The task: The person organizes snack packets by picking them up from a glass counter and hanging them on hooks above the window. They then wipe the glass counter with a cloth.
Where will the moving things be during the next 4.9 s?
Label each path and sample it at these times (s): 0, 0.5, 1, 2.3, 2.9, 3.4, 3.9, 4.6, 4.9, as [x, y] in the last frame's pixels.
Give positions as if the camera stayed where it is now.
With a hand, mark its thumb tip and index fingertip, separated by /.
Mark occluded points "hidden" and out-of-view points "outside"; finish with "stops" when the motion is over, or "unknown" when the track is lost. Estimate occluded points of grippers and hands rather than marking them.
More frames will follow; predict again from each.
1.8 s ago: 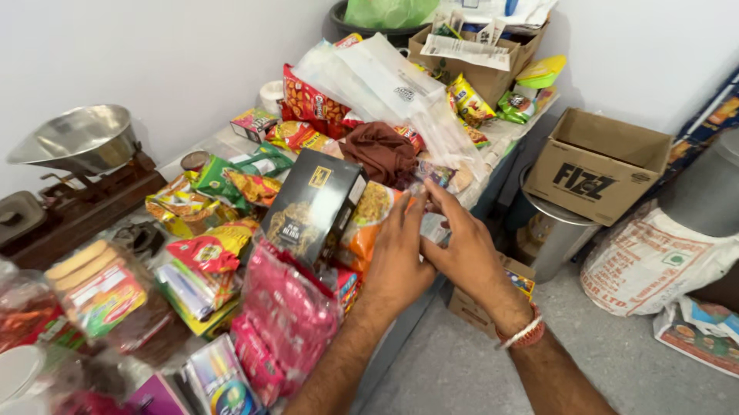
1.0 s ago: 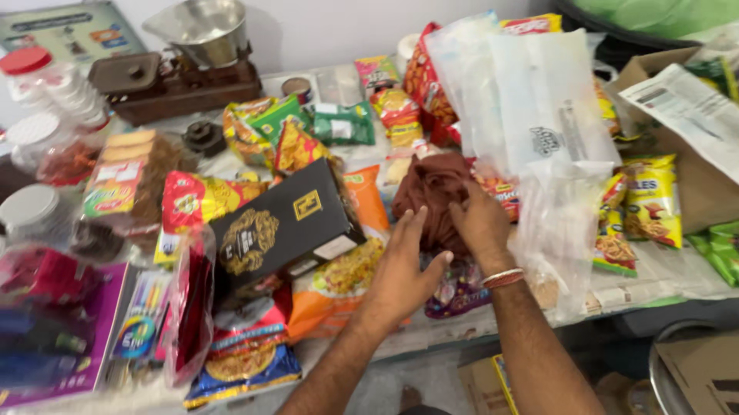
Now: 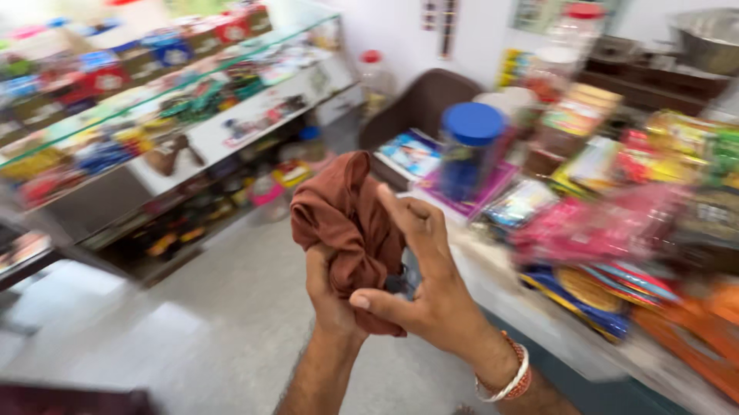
reddish-brown cloth: [350, 231] [172, 217] [12, 179] outside outside [16, 242] [45, 243] [28, 271] [24, 277]
left hand: [332, 240]/[367, 203] [166, 221]/[199, 198] [23, 186]/[26, 172] outside outside outside outside outside outside
right hand: [355, 302]/[387, 189] [179, 252]/[188, 183] [47, 199]/[43, 159] outside outside [26, 235]/[41, 224] [51, 237]/[59, 240] [38, 264]/[57, 257] [32, 273]/[54, 264]

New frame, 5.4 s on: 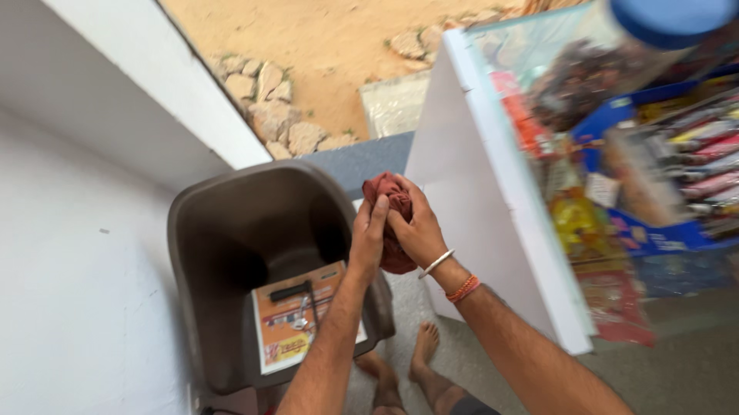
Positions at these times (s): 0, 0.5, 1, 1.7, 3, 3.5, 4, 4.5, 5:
reddish-brown cloth: [390, 217] [520, 137] outside outside outside outside outside outside outside
clear candy jar with blue lid: [615, 21] [615, 21] hidden hidden hidden hidden [658, 126] [678, 47] [666, 55]
left hand: [381, 199]/[386, 181] [509, 70]/[511, 65] outside outside outside outside [666, 161]/[725, 65] [676, 86]/outside [680, 84]/outside
right hand: [388, 210]/[397, 173] [530, 153]/[565, 66] outside outside outside outside outside outside [673, 11]/outside

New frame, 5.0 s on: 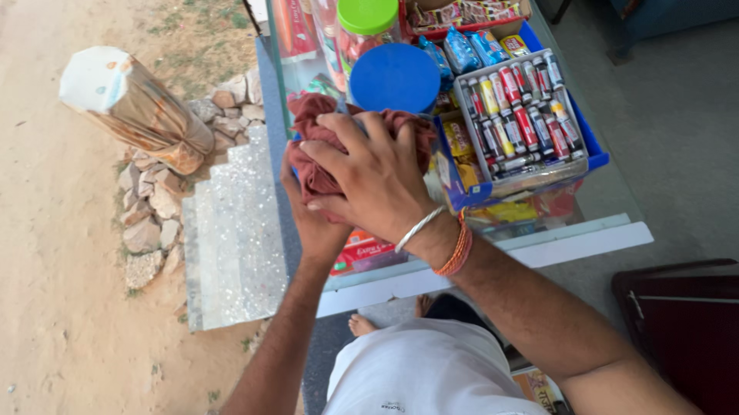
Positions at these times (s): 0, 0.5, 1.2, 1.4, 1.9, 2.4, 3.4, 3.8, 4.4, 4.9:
reddish-brown cloth: [346, 152] [355, 166] [330, 161] [328, 161] [324, 175] [353, 175] [317, 184] [297, 174] [316, 191] [340, 135]
clear candy jar with blue lid: [329, 179] [333, 161] [325, 138] [319, 145] [334, 137] [313, 159] [305, 151] [308, 190] [336, 157] [326, 160]
left hand: [369, 192]/[293, 148] [369, 194]/[291, 140] [359, 180]/[280, 131] [361, 176]/[283, 132] [349, 176]/[292, 125] [341, 177]/[274, 138] [328, 180]/[293, 137] [334, 207]/[264, 149] [341, 180]/[308, 137] [366, 183]/[297, 110]
right hand: [319, 211]/[308, 151] [362, 180]/[344, 156] [325, 177]/[308, 159] [321, 177]/[300, 147] [323, 186]/[304, 171] [333, 178]/[331, 163] [293, 198]/[282, 187] [250, 147]/[248, 133] [282, 177]/[278, 169] [306, 110]/[305, 86]

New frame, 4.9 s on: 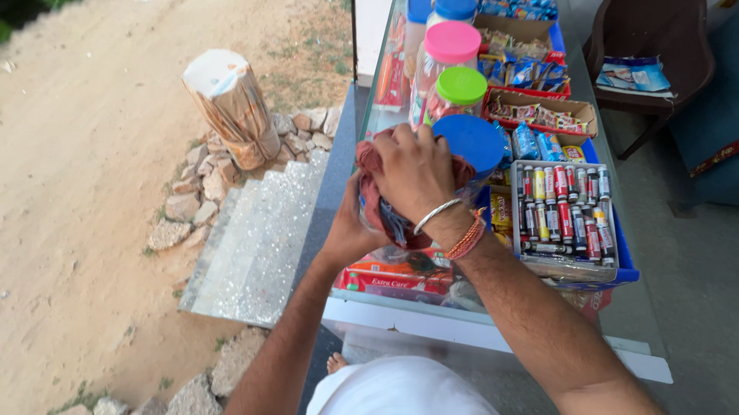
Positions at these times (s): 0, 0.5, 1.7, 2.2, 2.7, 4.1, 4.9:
reddish-brown cloth: [395, 194] [385, 191] [388, 180] [339, 109] [356, 63] [416, 10] [432, 20]
clear candy jar with blue lid: [387, 207] [359, 198] [345, 179] [375, 177] hidden hidden hidden
left hand: [404, 238]/[366, 166] [399, 246]/[368, 174] [376, 235]/[401, 183] [333, 95]/[360, 101] [357, 61]/[368, 55] [418, 5]/[425, 8] [437, 12]/[447, 5]
right hand: [375, 168]/[380, 151] [369, 174]/[377, 151] [393, 189]/[399, 167] [336, 109]/[342, 78] [349, 78]/[366, 37] [414, 15]/outside [431, 26]/[444, 16]

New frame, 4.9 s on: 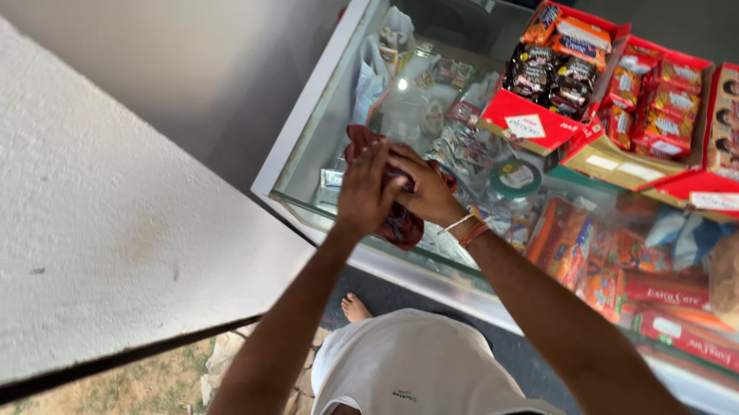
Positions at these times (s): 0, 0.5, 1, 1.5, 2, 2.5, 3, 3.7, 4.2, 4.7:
reddish-brown cloth: [395, 190] [421, 84] [410, 63] [432, 39] [413, 6] [433, 5] [438, 3] [483, 4] outside outside
left hand: [403, 179]/[382, 142] [419, 73]/[410, 34] [412, 37]/[426, 15] [445, 55]/[439, 10] [418, 21]/outside [435, 20]/outside [432, 15]/outside [487, 11]/outside outside outside
right hand: [391, 193]/[384, 155] [417, 86]/[424, 37] [416, 75]/[413, 43] [439, 70]/[440, 33] [413, 35]/outside [432, 27]/outside [423, 33]/outside [446, 17]/outside [419, 4]/outside outside

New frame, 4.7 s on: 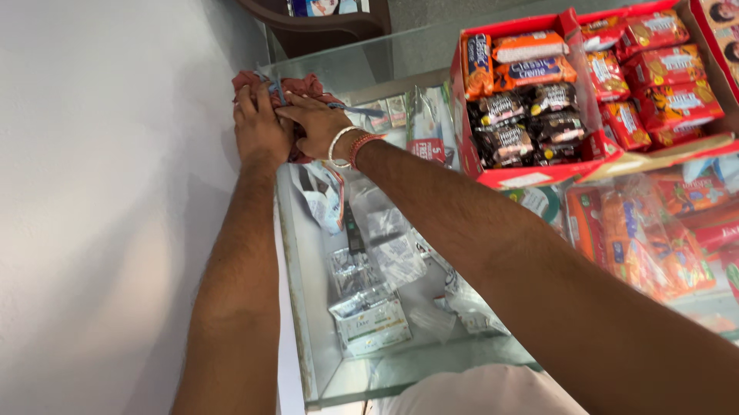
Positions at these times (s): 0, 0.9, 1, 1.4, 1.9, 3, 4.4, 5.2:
reddish-brown cloth: [286, 111] [288, 139] [290, 148] [306, 192] [338, 214] [330, 152] [444, 46] [308, 214]
left hand: [286, 114]/[264, 81] [289, 143]/[265, 116] [291, 154]/[267, 126] [314, 201]/[286, 171] [346, 215]/[332, 179] [335, 163]/[314, 125] [463, 52]/[464, 19] [320, 232]/[318, 205]
right hand: [300, 143]/[278, 109] [316, 170]/[290, 144] [315, 178]/[289, 153] [335, 222]/[313, 197] [382, 244]/[358, 214] [448, 252]/[450, 195] [473, 264]/[479, 208] [460, 272]/[468, 221]

